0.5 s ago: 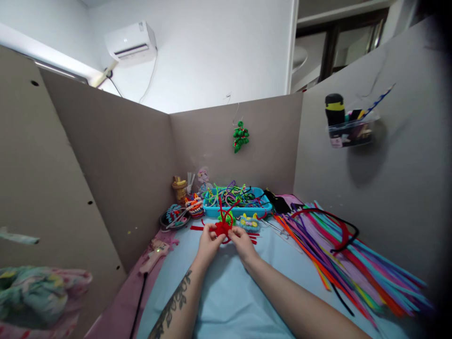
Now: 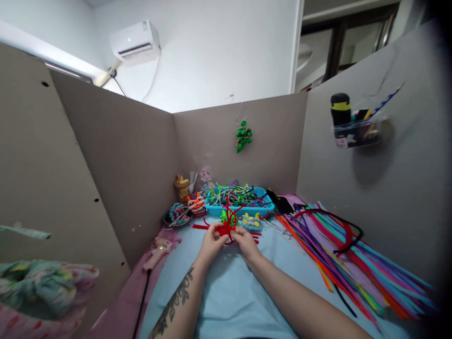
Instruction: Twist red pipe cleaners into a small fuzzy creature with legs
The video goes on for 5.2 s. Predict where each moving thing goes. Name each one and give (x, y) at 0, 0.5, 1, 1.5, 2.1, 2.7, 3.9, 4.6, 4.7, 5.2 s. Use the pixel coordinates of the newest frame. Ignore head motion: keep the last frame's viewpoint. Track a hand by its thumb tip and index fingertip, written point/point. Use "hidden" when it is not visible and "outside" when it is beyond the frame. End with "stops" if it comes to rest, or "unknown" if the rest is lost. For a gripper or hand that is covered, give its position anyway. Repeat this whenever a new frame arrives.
right hand: (231, 231)/(237, 240) (227, 235)/(228, 232) (228, 233)/(228, 233) (231, 229)/(232, 229) (234, 228)/(236, 227) (231, 227)/(231, 229) (232, 229)/(232, 230) (234, 237)/(230, 236) (235, 237)/(231, 236) (235, 237)/(232, 227)

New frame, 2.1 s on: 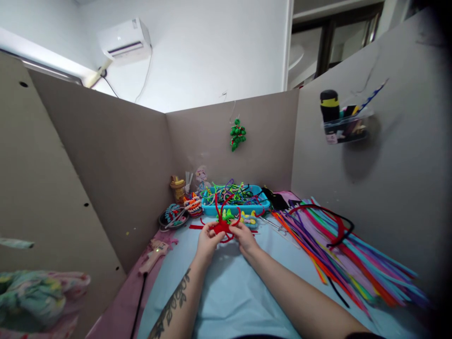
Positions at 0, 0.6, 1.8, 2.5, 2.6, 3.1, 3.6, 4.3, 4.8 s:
right hand: (230, 227)/(232, 226) (227, 226)/(227, 228) (228, 228)/(229, 229) (230, 236)/(227, 235) (231, 236)/(227, 235) (231, 236)/(228, 226) (227, 236)/(222, 228) (228, 236)/(222, 229) (231, 239)/(223, 228)

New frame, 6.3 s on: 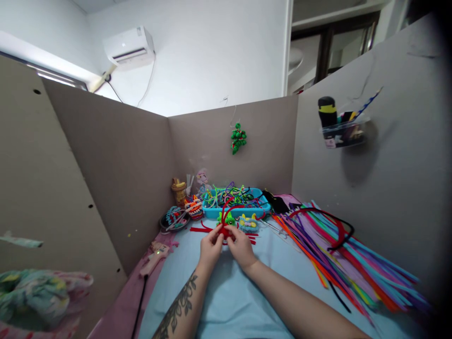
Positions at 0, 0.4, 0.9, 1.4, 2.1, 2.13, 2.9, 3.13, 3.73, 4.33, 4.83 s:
left hand: (224, 235)/(223, 225) (222, 235)/(223, 225) (222, 235)/(224, 228) (222, 234)/(224, 228) (225, 235)/(223, 231) (225, 235)/(223, 230) (223, 233)/(221, 229) (220, 231)/(217, 228) (221, 231)/(214, 227) (222, 232)/(213, 228) (221, 231)/(215, 225)
right hand: (230, 238)/(224, 228) (230, 237)/(227, 229) (228, 233)/(229, 236) (229, 232)/(228, 235) (232, 227)/(231, 230) (231, 227)/(231, 229) (230, 227)/(230, 232) (226, 232)/(226, 236) (223, 237)/(224, 238) (222, 236)/(224, 240) (226, 234)/(225, 234)

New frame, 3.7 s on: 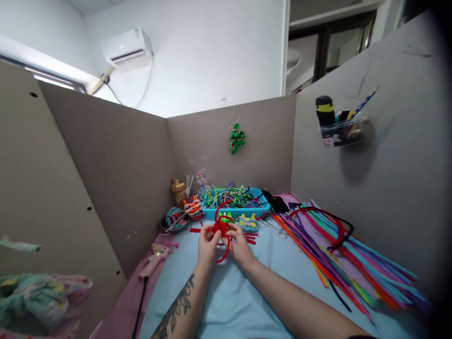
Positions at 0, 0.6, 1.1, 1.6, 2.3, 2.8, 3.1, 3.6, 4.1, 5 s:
left hand: (221, 231)/(214, 228) (222, 232)/(213, 229) (221, 232)/(215, 225) (224, 235)/(219, 227) (225, 236)/(221, 230) (226, 238)/(222, 233) (227, 236)/(218, 233) (228, 235)/(223, 235) (227, 235)/(225, 239) (232, 241)/(229, 239)
right hand: (223, 237)/(224, 239) (222, 237)/(224, 240) (226, 234)/(225, 234) (229, 230)/(230, 232) (231, 226)/(232, 228) unknown

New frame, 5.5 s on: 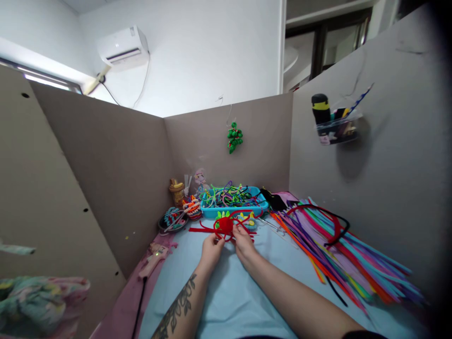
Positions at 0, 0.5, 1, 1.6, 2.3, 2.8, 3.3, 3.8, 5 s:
red pipe cleaner creature: (226, 226) (226, 225) (226, 226) (219, 229) (220, 229) (221, 231) (221, 231) (212, 229) (216, 233)
left hand: (226, 239)/(224, 242) (225, 238)/(222, 242) (217, 233)/(212, 226) (226, 238)/(218, 226) (222, 235)/(216, 225) (224, 236)/(217, 224) (225, 238)/(219, 226) (215, 234)/(208, 224) (220, 240)/(216, 228)
right hand: (232, 224)/(232, 226) (233, 224)/(231, 226) (232, 225)/(230, 226) (225, 229)/(228, 236) (224, 230)/(228, 237) (227, 228)/(230, 233) (232, 224)/(234, 226) (228, 237)/(229, 233) (228, 234)/(230, 233)

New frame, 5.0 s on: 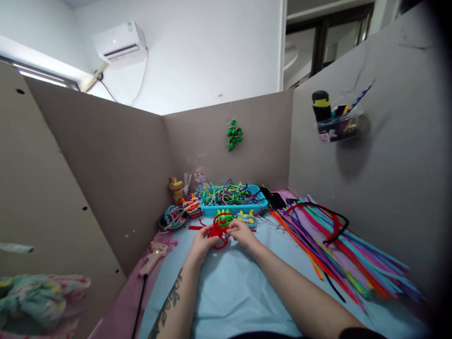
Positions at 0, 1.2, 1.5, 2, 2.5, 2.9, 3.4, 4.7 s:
right hand: (228, 231)/(230, 230) (224, 231)/(226, 226) (218, 241)/(218, 244) (223, 229)/(224, 231) (224, 230)/(226, 232) (225, 228)/(225, 232) (225, 233)/(224, 232) (225, 237)/(222, 231)

